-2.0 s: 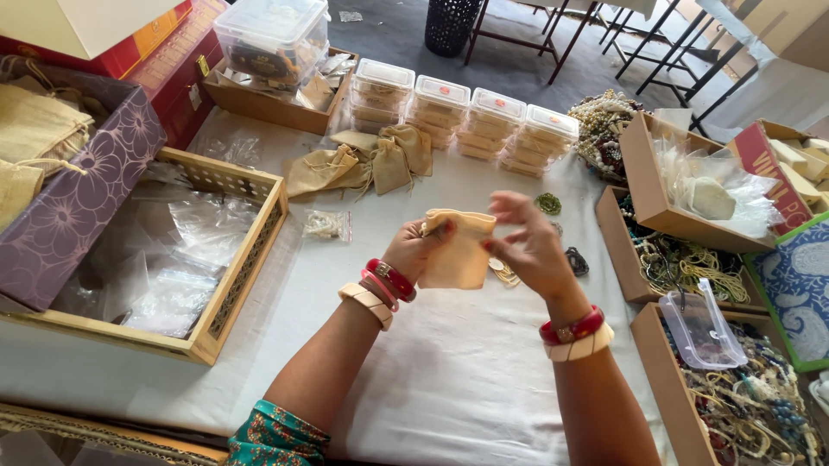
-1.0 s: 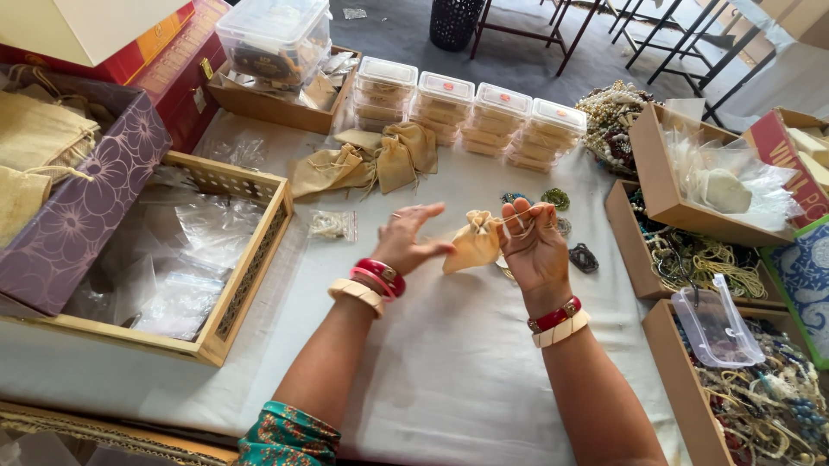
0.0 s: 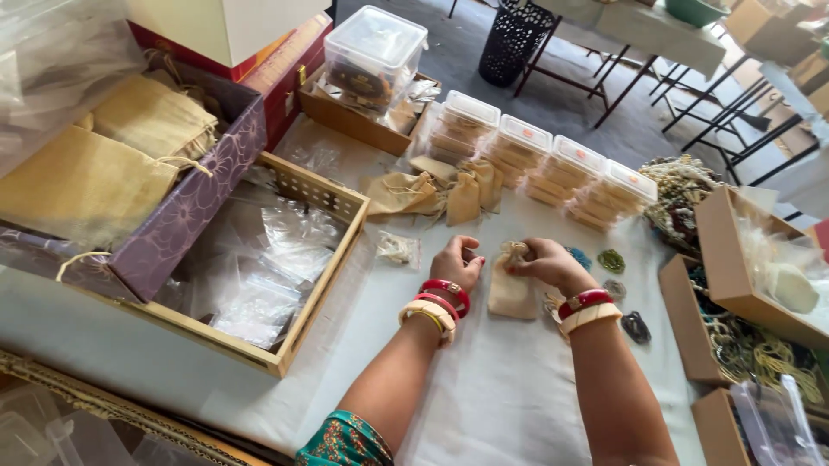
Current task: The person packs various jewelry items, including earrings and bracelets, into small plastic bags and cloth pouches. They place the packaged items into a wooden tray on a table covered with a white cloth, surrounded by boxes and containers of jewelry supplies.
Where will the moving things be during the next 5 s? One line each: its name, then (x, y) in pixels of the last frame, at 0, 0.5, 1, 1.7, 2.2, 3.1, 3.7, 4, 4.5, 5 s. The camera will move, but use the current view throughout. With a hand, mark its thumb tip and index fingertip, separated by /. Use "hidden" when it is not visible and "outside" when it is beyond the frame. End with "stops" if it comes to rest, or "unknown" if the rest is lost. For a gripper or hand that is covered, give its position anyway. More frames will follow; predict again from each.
beige drawstring pouch: (513, 285) (497, 195) (496, 184) stops
beige drawstring pouch: hidden hidden hidden hidden (2, 154) (497, 316) (511, 311) (519, 309) (487, 289) (501, 274)
small plastic bag of white beads: (398, 250) (398, 250) (398, 250) (398, 250) (398, 250) (398, 250) (398, 250) (398, 250) (398, 250) (416, 218)
left hand: (482, 258)/(474, 243) (480, 259)/(473, 245) (487, 247)/(473, 255) (352, 116)/(346, 122) (141, 88)/(126, 93) (549, 306)/(530, 300) (526, 304)/(527, 286) (542, 354)/(567, 283) (514, 286)/(513, 264) (524, 284)/(506, 266)
right hand: (511, 263)/(512, 248) (509, 177)/(511, 152) (500, 298)/(505, 268) (555, 314)/(534, 314) (539, 318)/(525, 320) (541, 318)/(529, 298) (539, 315)/(533, 298) (555, 316)/(550, 304) (439, 252)/(430, 236) (426, 221)/(432, 205)

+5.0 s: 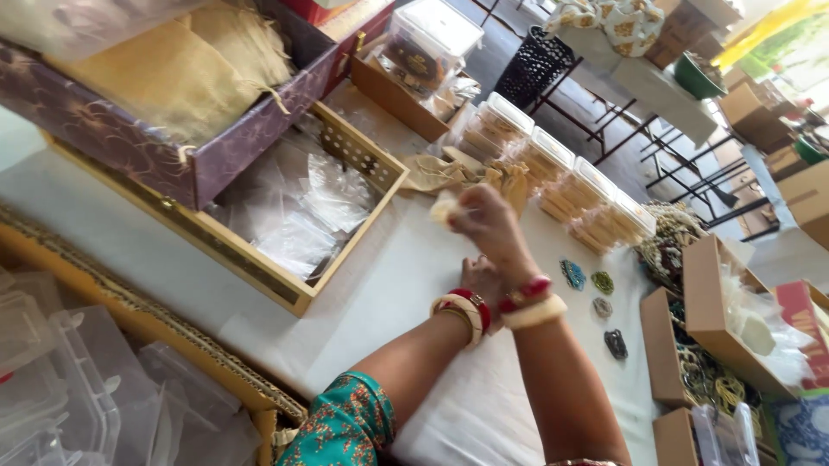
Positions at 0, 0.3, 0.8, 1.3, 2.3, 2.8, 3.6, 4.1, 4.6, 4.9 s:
beige drawstring pouch: (504, 280) (516, 272) (521, 299) (529, 301) (545, 315) (539, 285) (543, 278) (529, 287) (473, 152) (440, 158)
small plastic bag of white beads: (446, 210) (555, 247) (546, 294) (547, 281) hidden hidden hidden hidden hidden hidden
left hand: (523, 294)/(508, 275) (533, 288)/(519, 249) (529, 316)/(537, 269) (547, 312)/(532, 254) (544, 289)/(553, 298) (530, 255)/(540, 268) (540, 274)/(541, 250) (526, 290)/(525, 270) (435, 219)/(426, 212) (436, 219)/(428, 212)
right hand: (452, 215)/(459, 202) (556, 257)/(583, 236) (540, 303)/(542, 293) (540, 298)/(558, 256) (574, 300)/(581, 289) (574, 291)/(575, 270) (627, 282)/(616, 284) (540, 291)/(537, 280) (493, 160)/(495, 155) (454, 168)/(450, 166)

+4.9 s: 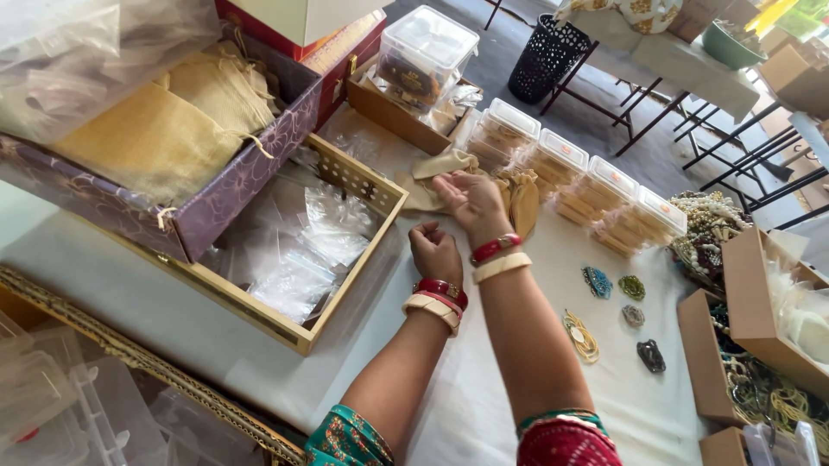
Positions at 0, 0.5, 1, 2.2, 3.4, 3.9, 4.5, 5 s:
small clear zip bag: hidden hidden hidden (363, 179) (565, 322) (567, 321) (570, 324) (555, 319)
left hand: (441, 232)/(433, 225) (460, 224)/(457, 222) (465, 233)/(463, 229) (353, 161)/(351, 165) (559, 317)/(574, 288) (558, 321)/(579, 280) (556, 328)/(568, 311) (567, 325)/(559, 303)
right hand: (457, 175)/(452, 172) (512, 286)/(516, 267) (540, 360)/(501, 358) (557, 330)/(541, 334) (560, 342)/(560, 342) (576, 334)/(579, 329) (574, 337)/(576, 333) (652, 322)/(654, 316)

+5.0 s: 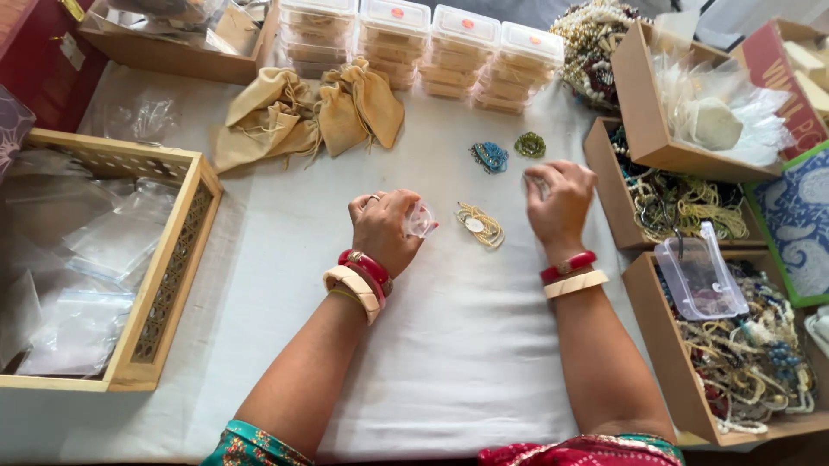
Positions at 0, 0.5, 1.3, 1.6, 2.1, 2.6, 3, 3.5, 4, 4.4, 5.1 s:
small clear zip bag: (418, 220) (425, 224) (431, 224) (431, 226) (432, 219) (419, 202) (438, 224) (436, 225) (449, 247) (447, 220) (448, 226)
gray beaded bracelet: (538, 185) (539, 184) (438, 235) (435, 236) (436, 221) (422, 202) (442, 223) (441, 225) (450, 246) (447, 220) hidden
left hand: (433, 221)/(417, 202) (427, 225)/(422, 206) (444, 226)/(432, 215) (442, 230)/(435, 215) (453, 231)/(450, 215) (439, 208)/(431, 195) (462, 239)/(452, 213) (459, 236)/(468, 215) (468, 269)/(482, 239) (461, 229)/(464, 217) (460, 234)/(467, 220)
right hand: (529, 179)/(530, 172) (527, 194)/(540, 188) (444, 235)/(436, 227) (448, 238)/(444, 235) (447, 243)/(447, 201) (441, 229)/(445, 179) (460, 215)/(442, 211) (451, 242)/(442, 224) (453, 256)/(445, 232) (449, 220)/(453, 207) (445, 232)/(448, 222)

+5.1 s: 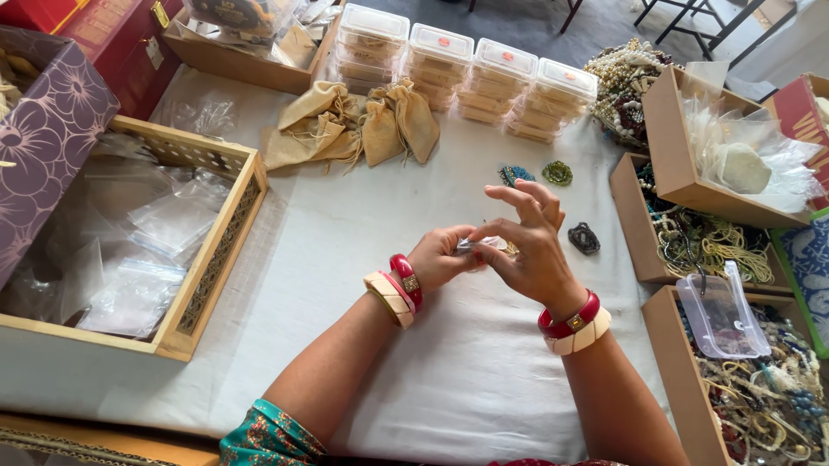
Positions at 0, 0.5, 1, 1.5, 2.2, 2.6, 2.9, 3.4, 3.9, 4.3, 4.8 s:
small clear zip bag: (474, 246) (471, 251) (473, 253) (475, 251) (467, 249) (461, 236) (467, 238) (471, 244) (475, 245) (469, 232) (464, 222)
gray beaded bracelet: hidden hidden (473, 257) (476, 260) (460, 257) (458, 244) (464, 247) (470, 250) (467, 246) (462, 234) (462, 229)
left hand: (484, 255)/(491, 243) (488, 258)/(489, 242) (484, 264)/(473, 208) (474, 242)/(480, 214) (467, 228)/(476, 229) (452, 211)/(463, 209) (465, 224)/(467, 223) (475, 248)/(469, 233) (474, 252)/(469, 239) (464, 240)/(460, 234) (454, 230)/(452, 227)
right hand: (473, 251)/(476, 241) (469, 263)/(474, 251) (483, 251)/(483, 243) (487, 251)/(483, 242) (464, 267)/(460, 248) (484, 231)/(481, 229) (485, 229)/(484, 229) (488, 229)/(485, 231) (489, 227)/(491, 226) (491, 222)/(489, 225) (477, 231)/(476, 230)

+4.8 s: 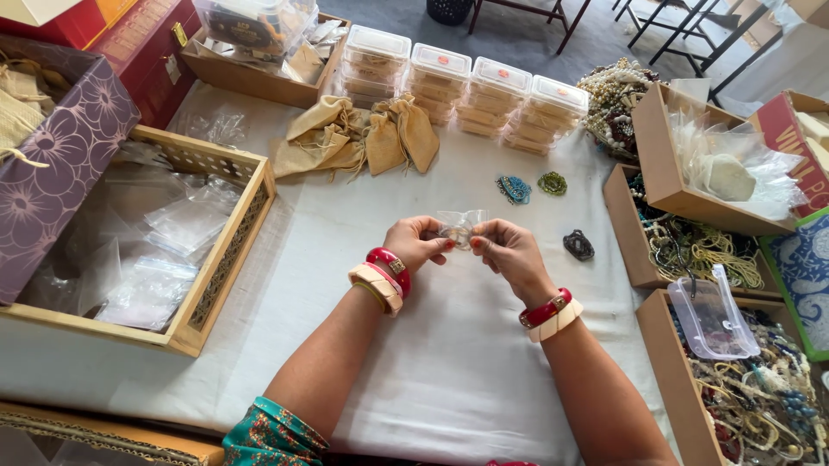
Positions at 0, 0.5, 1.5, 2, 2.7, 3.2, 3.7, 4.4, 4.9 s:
small clear zip bag: (460, 229) (405, 219) (403, 214) (409, 225) stops
gray beaded bracelet: (459, 236) (402, 219) (407, 224) stops
small clear zip bag: hidden hidden hidden hidden (199, 147) (495, 251) (472, 253) (492, 257) (480, 258)
left hand: (451, 237)/(449, 234) (392, 203)/(388, 177) (436, 244)/(409, 195) (208, 179)/(200, 178) (195, 139)/(191, 155) (492, 245)/(477, 257) (476, 244)/(462, 251) (495, 290)/(489, 240) (473, 264)/(483, 239)
right hand: (473, 238)/(473, 236) (519, 215)/(523, 201) (481, 270)/(476, 261) (486, 272)/(478, 265) (498, 261)/(491, 258) (500, 261)/(512, 228) (500, 259)/(516, 234) (499, 250)/(495, 245) (536, 247)/(542, 230)

